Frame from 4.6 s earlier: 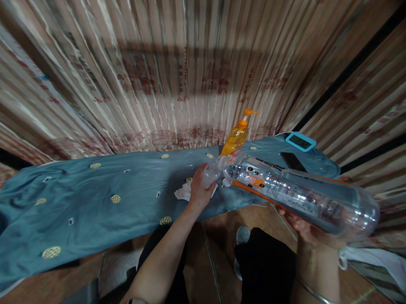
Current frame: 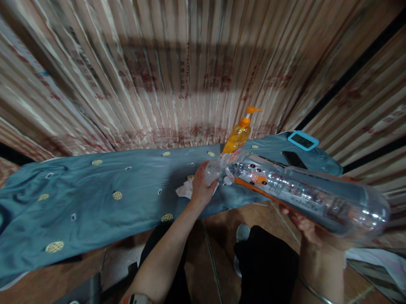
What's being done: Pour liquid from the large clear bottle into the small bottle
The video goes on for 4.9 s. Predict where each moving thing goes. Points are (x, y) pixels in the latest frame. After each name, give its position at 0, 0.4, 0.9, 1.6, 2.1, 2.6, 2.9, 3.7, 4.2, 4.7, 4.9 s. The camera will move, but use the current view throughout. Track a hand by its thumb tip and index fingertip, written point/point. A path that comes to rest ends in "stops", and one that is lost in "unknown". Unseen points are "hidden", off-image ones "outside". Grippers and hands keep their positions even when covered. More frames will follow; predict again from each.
right hand: (356, 212)/(318, 196) (356, 211)/(318, 200) (360, 215)/(318, 196) (359, 214)/(317, 198) (355, 213)/(319, 194) (356, 215)/(317, 196) (357, 216)/(313, 202) (361, 220)/(312, 188) (360, 220)/(315, 193) (362, 220)/(326, 190) (362, 221)/(321, 189)

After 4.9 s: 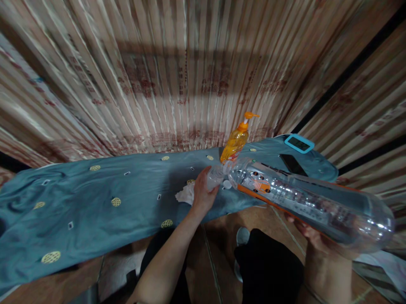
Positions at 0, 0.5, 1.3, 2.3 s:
right hand: (361, 225)/(320, 193) (357, 222)/(328, 186) (358, 222)/(318, 194) (362, 222)/(319, 205)

